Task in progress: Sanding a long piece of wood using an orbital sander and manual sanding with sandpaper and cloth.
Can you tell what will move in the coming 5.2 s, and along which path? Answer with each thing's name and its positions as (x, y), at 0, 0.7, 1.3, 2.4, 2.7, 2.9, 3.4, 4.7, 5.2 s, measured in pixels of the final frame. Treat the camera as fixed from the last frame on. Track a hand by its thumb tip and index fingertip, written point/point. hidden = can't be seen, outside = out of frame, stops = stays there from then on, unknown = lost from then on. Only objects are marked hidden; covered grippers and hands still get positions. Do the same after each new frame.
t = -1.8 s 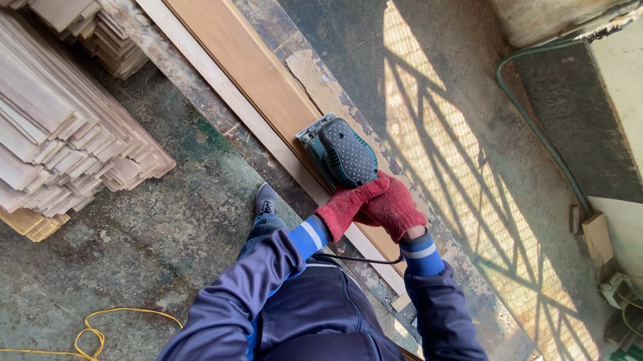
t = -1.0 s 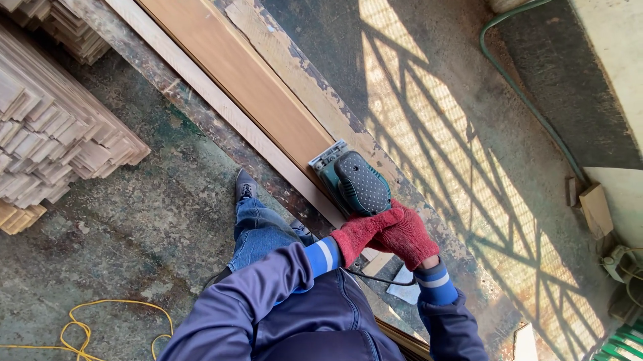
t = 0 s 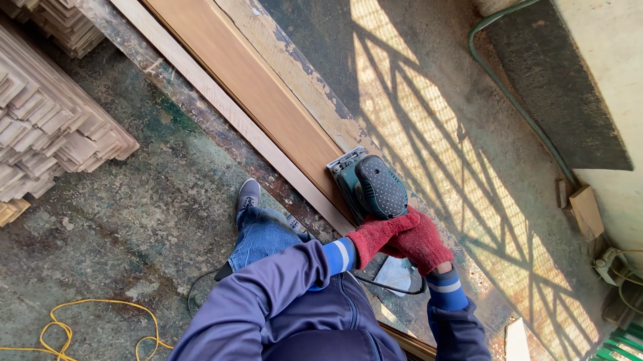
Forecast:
teal orbital sander: (372, 188) (354, 177) (375, 208) (371, 190) (357, 183) (347, 168) (321, 129) (308, 85) (344, 138)
left hand: (416, 219)/(402, 219) (400, 204)/(388, 211) (415, 227)/(412, 242) (419, 215)/(398, 223) (412, 208)/(393, 215) (400, 197)/(382, 200) (369, 159)/(360, 163) (360, 119)/(341, 123) (383, 172)/(373, 173)
right hand: (388, 215)/(389, 216) (386, 204)/(380, 203) (413, 240)/(399, 234) (400, 221)/(394, 219) (384, 215)/(380, 209) (370, 200)/(377, 198) (333, 161)/(342, 165) (321, 115)/(325, 116) (360, 159)/(357, 165)

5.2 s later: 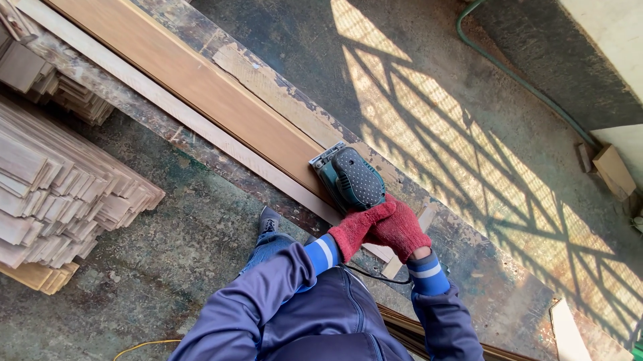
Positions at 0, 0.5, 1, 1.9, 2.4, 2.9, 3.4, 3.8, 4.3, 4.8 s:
teal orbital sander: (351, 179) (380, 218) (407, 240) (515, 284) (511, 281) stops
pale blue sandpaper piece: (429, 290) (429, 290) (429, 290) (429, 290) (429, 290) (439, 254) (326, 166) (289, 147) (288, 144) (320, 171)
left hand: (393, 206)/(384, 204) (428, 248)/(418, 247) (455, 277)/(452, 279) (331, 219)/(331, 213) (315, 188)/(312, 178) (215, 86)/(193, 48) (224, 77)/(215, 38) stops
right hand: (368, 203)/(367, 207) (409, 250)/(403, 246) (439, 277)/(435, 272) (502, 306)/(510, 318) (451, 283)/(487, 281) (426, 258)/(435, 251) (307, 183)/(321, 161) (279, 166)/(295, 145) (277, 164)/(289, 140) (308, 189)/(319, 169)

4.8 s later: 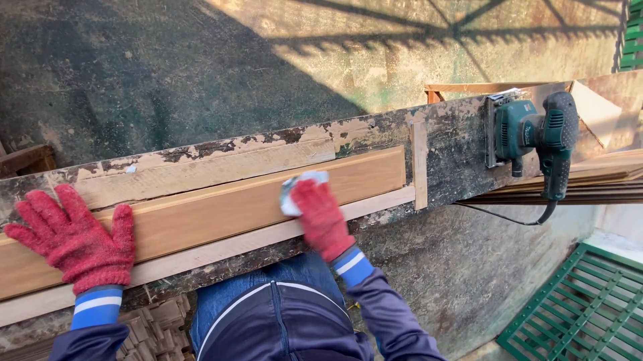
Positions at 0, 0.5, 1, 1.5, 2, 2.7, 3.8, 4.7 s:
pale blue sandpaper piece: (301, 191) (319, 193) (379, 186) (382, 185) (344, 189) (255, 194) (321, 173) (266, 207)
right hand: (304, 210)/(299, 189) (321, 214)/(312, 194) (358, 205)/(361, 185) (360, 201)/(361, 183) (331, 207)/(333, 190) (270, 212)/(255, 191) (313, 194)/(307, 175) (276, 229)/(264, 207)

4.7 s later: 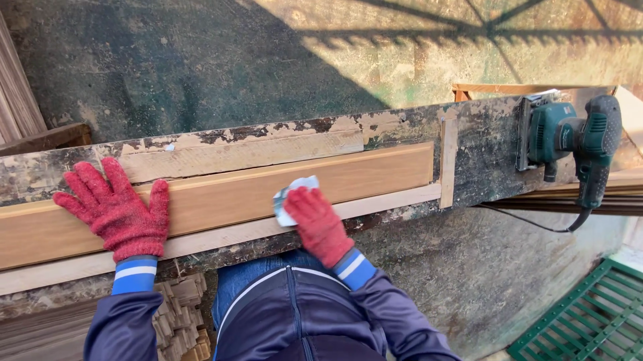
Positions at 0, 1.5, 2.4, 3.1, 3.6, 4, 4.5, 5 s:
pale blue sandpaper piece: (293, 199) (407, 181) (422, 170) (339, 169) (326, 173) (331, 182) (329, 190) (312, 184)
right hand: (302, 221)/(292, 198) (386, 196)/(389, 180) (397, 179)/(402, 168) (340, 182)/(346, 159) (326, 190)/(326, 167) (336, 194)/(335, 176) (334, 203)/(331, 183) (320, 200)/(314, 182)

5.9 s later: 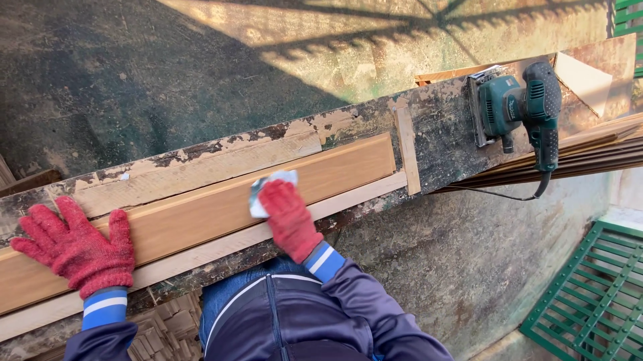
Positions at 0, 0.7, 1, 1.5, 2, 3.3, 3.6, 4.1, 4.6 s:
pale blue sandpaper piece: (270, 192) (369, 169) (288, 206) (327, 188) (325, 185) outside (227, 194) outside (195, 209)
left hand: (122, 215)/(63, 201) (119, 216)/(59, 204) (124, 214)/(67, 202) (125, 212)/(69, 201) (119, 215)/(56, 203) outside outside outside outside
right hand: (280, 207)/(274, 186) (356, 189)/(351, 174) (297, 224)/(284, 202) (331, 201)/(323, 185) (330, 203)/(313, 187) outside (241, 214)/(210, 207) (38, 267)/outside (210, 228)/(180, 222)

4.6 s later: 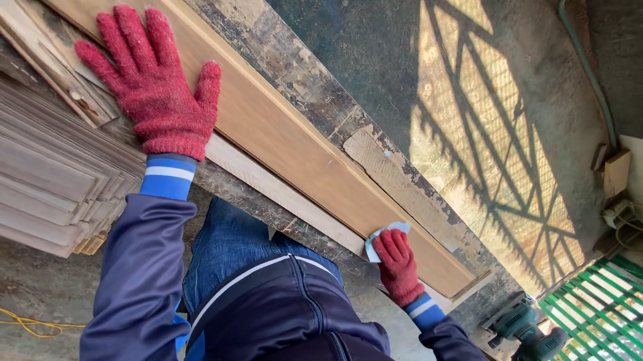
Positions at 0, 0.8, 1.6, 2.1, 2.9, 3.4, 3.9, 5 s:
pale blue sandpaper piece: (385, 239) (389, 225) (368, 182) (403, 241) (403, 233) (337, 165) (314, 150) (382, 267)
left hand: (215, 61)/(153, 9) (213, 60)/(149, 8) (210, 55)/(147, 4) (211, 62)/(149, 11) (213, 67)/(152, 14) (224, 70)/(166, 18) (205, 82)/(141, 40) (269, 202)/(264, 186)
right hand: (373, 254)/(371, 238) (375, 241)/(374, 223) (356, 202)/(355, 181) (389, 251)/(388, 234) (386, 249)/(390, 227) (327, 189)/(324, 163) (307, 177)/(303, 154) (378, 278)/(369, 271)

